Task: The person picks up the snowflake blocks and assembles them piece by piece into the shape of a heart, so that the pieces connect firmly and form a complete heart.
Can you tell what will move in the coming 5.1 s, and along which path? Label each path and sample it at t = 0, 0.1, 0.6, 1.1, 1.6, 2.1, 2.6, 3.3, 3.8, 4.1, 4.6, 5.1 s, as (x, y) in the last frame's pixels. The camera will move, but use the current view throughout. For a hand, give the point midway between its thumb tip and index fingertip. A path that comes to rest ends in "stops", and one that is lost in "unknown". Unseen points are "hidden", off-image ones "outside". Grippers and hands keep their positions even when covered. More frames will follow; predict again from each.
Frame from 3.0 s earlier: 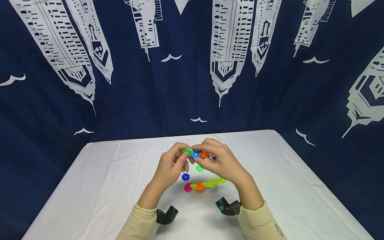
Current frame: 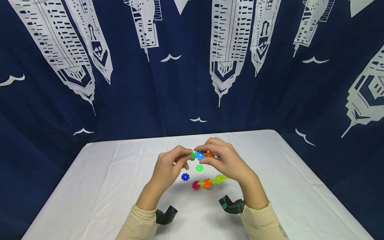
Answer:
green snowflake block: (193, 155) (193, 155) (194, 155) (193, 153) (197, 150) (198, 148) (197, 149) (197, 149) (197, 149) (197, 148) (196, 149) (195, 151)
dark blue snowflake block: (185, 177) (185, 177) (185, 177) (185, 177) (185, 177) (185, 177) (184, 179) (183, 171) (181, 153) (180, 148) (182, 147) (184, 149)
left hand: (196, 156) (196, 156) (197, 156) (194, 152) (193, 157) (194, 176) (191, 181) (190, 174) (188, 152) (187, 146) (190, 146) (192, 148)
right hand: (201, 157) (201, 158) (200, 158) (201, 156) (204, 152) (206, 151) (205, 151) (205, 152) (205, 152) (204, 151) (203, 152) (202, 154)

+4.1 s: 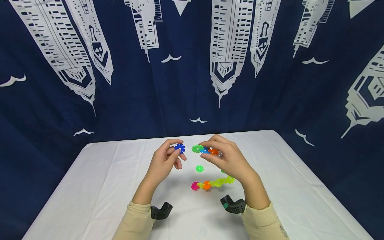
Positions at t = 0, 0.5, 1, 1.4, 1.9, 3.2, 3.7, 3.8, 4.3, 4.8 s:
dark blue snowflake block: (180, 148) (182, 148) (184, 149) (184, 149) (186, 151) (191, 146) stops
left hand: (187, 147) (190, 147) (192, 148) (192, 149) (194, 150) (196, 156) (203, 164) (203, 165) (205, 168) (206, 172)

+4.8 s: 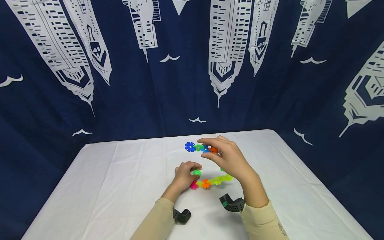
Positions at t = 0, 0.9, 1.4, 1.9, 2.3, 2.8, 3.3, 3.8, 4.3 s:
green snowflake block: (197, 173) (188, 166) (180, 152) (176, 148) (180, 149) (181, 150) (183, 150) stops
left hand: (205, 171) (197, 167) (188, 151) (185, 145) (188, 147) (188, 149) (189, 149) stops

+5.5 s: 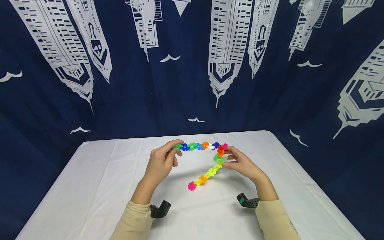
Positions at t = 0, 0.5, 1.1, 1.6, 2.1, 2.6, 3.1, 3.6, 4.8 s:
multicolored snowflake block chain: (220, 152) (217, 149) (196, 147) (188, 158) (188, 158) (188, 158) (186, 157) stops
green snowflake block: (193, 146) (185, 144) (168, 163) (170, 182) (169, 184) (169, 180) (174, 179) hidden hidden
dark blue snowflake block: (185, 147) (177, 146) (164, 169) (169, 189) (167, 189) (171, 188) (175, 187) (181, 185) (185, 184)
green snowflake block: (178, 147) (170, 147) (161, 174) (169, 195) (166, 196) (169, 194) (176, 192) (184, 189) (189, 187)
left hand: (185, 146) (178, 145) (167, 172) (173, 192) (167, 185) (175, 196) (181, 194) (189, 191) (195, 189)
right hand: (226, 156) (221, 155) (212, 150) (208, 153) (215, 163) (215, 179) (205, 183) (201, 181) (196, 181)

